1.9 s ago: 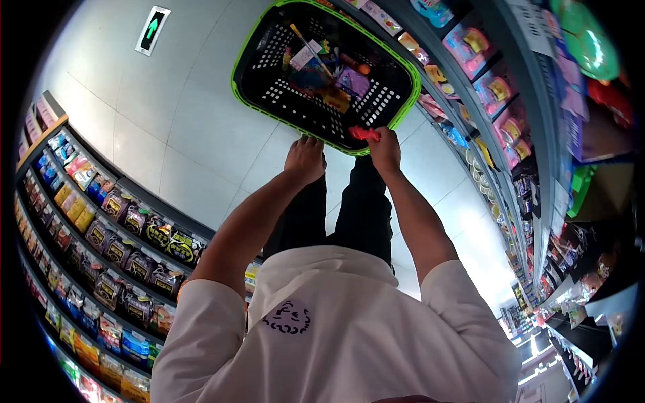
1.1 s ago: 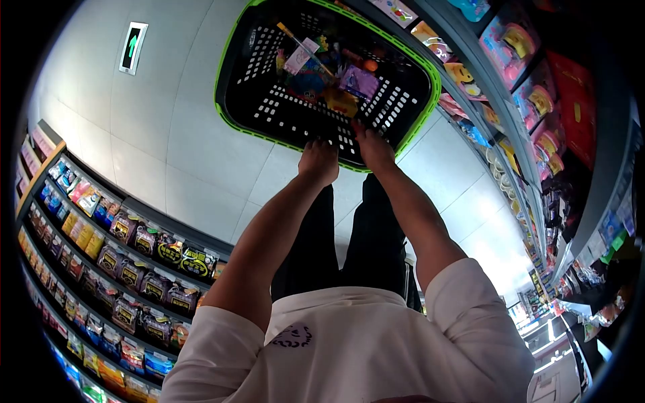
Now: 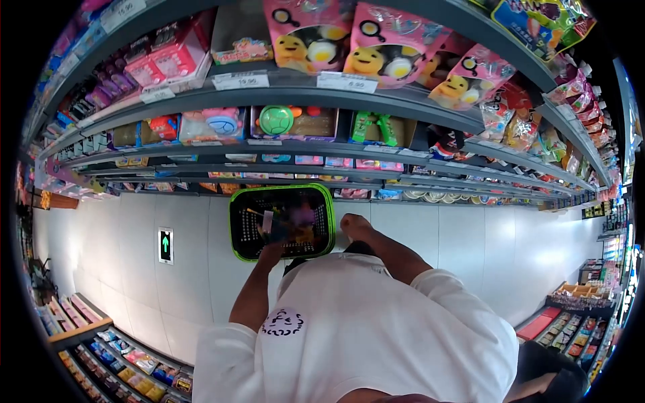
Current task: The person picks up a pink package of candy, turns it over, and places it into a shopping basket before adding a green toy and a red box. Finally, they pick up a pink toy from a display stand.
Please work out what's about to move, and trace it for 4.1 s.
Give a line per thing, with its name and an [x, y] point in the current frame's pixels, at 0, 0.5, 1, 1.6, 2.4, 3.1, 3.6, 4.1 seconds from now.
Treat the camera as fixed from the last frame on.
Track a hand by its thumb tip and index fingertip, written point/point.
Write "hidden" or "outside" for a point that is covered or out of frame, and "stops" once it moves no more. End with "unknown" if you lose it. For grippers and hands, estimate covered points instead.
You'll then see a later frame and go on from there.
left hand: [280, 248]/[282, 245] [288, 248]/[291, 242] [272, 239]/[272, 234] [256, 293]/[259, 294] [258, 277]/[259, 278] [251, 258]/[251, 258] [249, 267]/[251, 268] [254, 269]/[256, 270]
right hand: [342, 226]/[343, 225] [408, 237]/[408, 238] [367, 213]/[367, 216] [334, 233]/[338, 233] [323, 232]/[326, 231] [337, 235]/[338, 236] stops

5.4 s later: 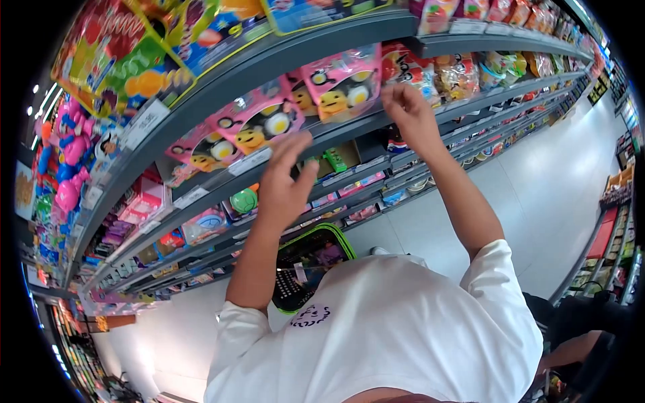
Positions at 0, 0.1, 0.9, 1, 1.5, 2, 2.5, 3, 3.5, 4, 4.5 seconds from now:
pink fried-egg candy package: [344, 84] [344, 84] [359, 90] [363, 98] [411, 182] [377, 204] [378, 201] [381, 204] [375, 204] [378, 195] [378, 193]
left hand: [314, 164]/[308, 139] [321, 127]/[308, 102] [351, 104]/[343, 88] [345, 112]/[343, 86] [409, 198]/[393, 167] [370, 216]/[365, 214] [362, 205]/[366, 210] [367, 210]/[371, 212] [358, 209]/[361, 209] [368, 213]/[365, 209] [390, 224]/[375, 211]
right hand: [386, 105]/[382, 97] [395, 89]/[394, 76] [386, 93]/[382, 80] [391, 97]/[386, 81] [443, 181]/[424, 160] [403, 188]/[392, 193] [398, 173]/[388, 185] [401, 181]/[391, 192] [406, 204]/[386, 200] [402, 195]/[387, 196] [401, 191]/[391, 195]

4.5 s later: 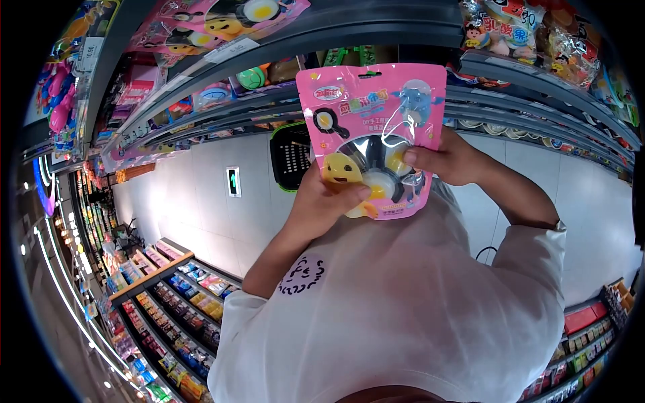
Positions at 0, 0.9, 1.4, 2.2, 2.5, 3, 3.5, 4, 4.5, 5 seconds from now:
pink fried-egg candy package: [372, 139] [364, 139] [354, 136] [350, 138] [350, 139] [356, 135] stops
left hand: [365, 190]/[357, 161] [364, 179]/[359, 162] [351, 166]/[348, 155] [339, 165]/[339, 158] [339, 166]/[340, 158] [347, 163]/[345, 152] [364, 183]/[353, 159] [370, 184]/[359, 162] [370, 182]/[361, 162] [367, 176]/[360, 163]
right hand: [403, 155]/[392, 148] [399, 144]/[385, 144] [394, 166]/[379, 162] [389, 159]/[382, 167] [390, 158]/[381, 167] [395, 159]/[384, 162] [397, 160]/[389, 160] [401, 158]/[391, 157] [401, 160]/[386, 154] [400, 157]/[386, 154]

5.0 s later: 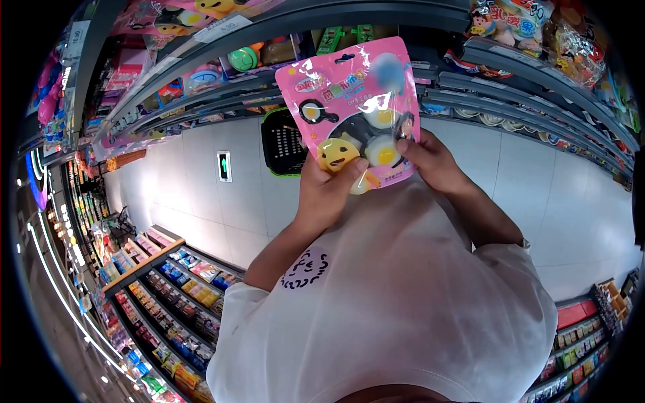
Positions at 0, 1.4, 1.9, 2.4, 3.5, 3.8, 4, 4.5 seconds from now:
pink fried-egg candy package: [352, 116] [314, 90] [335, 96] [340, 100] [381, 161] [379, 165] [380, 166] [390, 164]
left hand: [363, 161]/[356, 147] [326, 140]/[317, 126] [334, 139]/[333, 128] [339, 147]/[340, 136] [335, 170]/[348, 157] [327, 168]/[342, 149] [326, 168]/[340, 148] [335, 162]/[348, 134]
right hand: [398, 142]/[384, 138] [406, 135]/[401, 114] [399, 140]/[388, 138] [397, 142]/[387, 138] [446, 117]/[395, 103] [440, 115]/[390, 106] [437, 116]/[388, 108] [443, 114]/[398, 108]

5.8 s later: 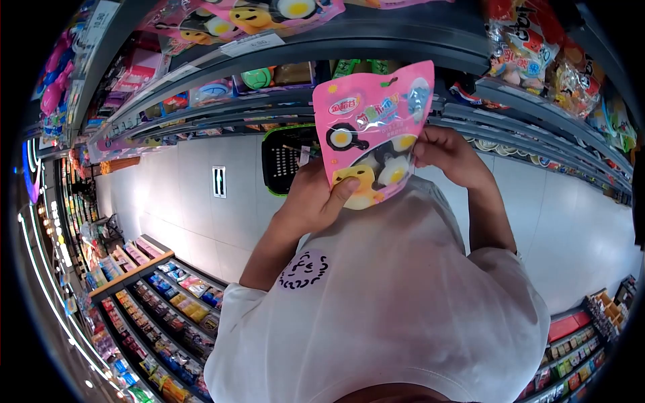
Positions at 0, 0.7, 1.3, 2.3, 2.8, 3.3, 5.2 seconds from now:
pink fried-egg candy package: [372, 135] [364, 151] [449, 15] outside outside outside outside
left hand: [357, 182]/[358, 167] [344, 192]/[348, 187] [367, 101]/[355, 50] [374, 37]/[369, 18] [372, 34]/[368, 22] [373, 31]/[368, 20] [301, 227]/[301, 224]
right hand: [417, 147]/[406, 146] [401, 164]/[391, 154] [493, 52]/[487, 36] [461, 11]/[456, 6] [464, 13]/[462, 11] [462, 8]/[457, 5] [419, 185]/[423, 187]

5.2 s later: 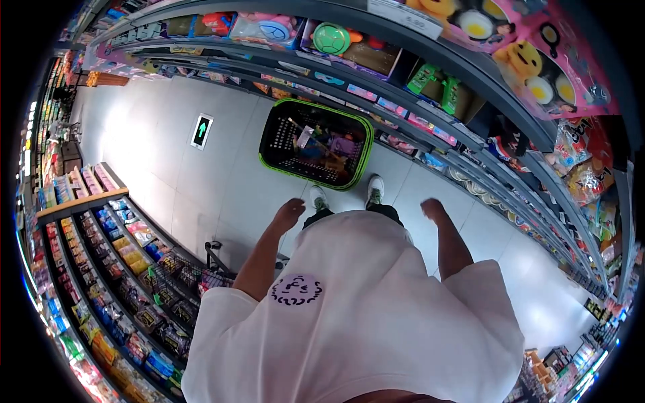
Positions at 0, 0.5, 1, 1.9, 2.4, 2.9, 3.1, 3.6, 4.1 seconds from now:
black shopping basket with green rim: [315, 144] [315, 144] [315, 144] [317, 149] [328, 154] [349, 161] [359, 167] [373, 174] [351, 167]
left hand: [300, 210]/[299, 206] [252, 224]/[253, 223] [261, 211]/[263, 208] [266, 231]/[269, 233] [259, 230]/[262, 227] [269, 210]/[272, 212] [284, 205]/[287, 207] [281, 194]/[283, 193] [213, 173]/[214, 174]
right hand: [418, 205]/[421, 208] [357, 200]/[357, 201] [357, 214]/[357, 215] [354, 170]/[360, 174] [356, 191]/[360, 197] [378, 203]/[377, 205] [389, 209]/[389, 211] [407, 218]/[407, 218] [379, 215]/[386, 216]

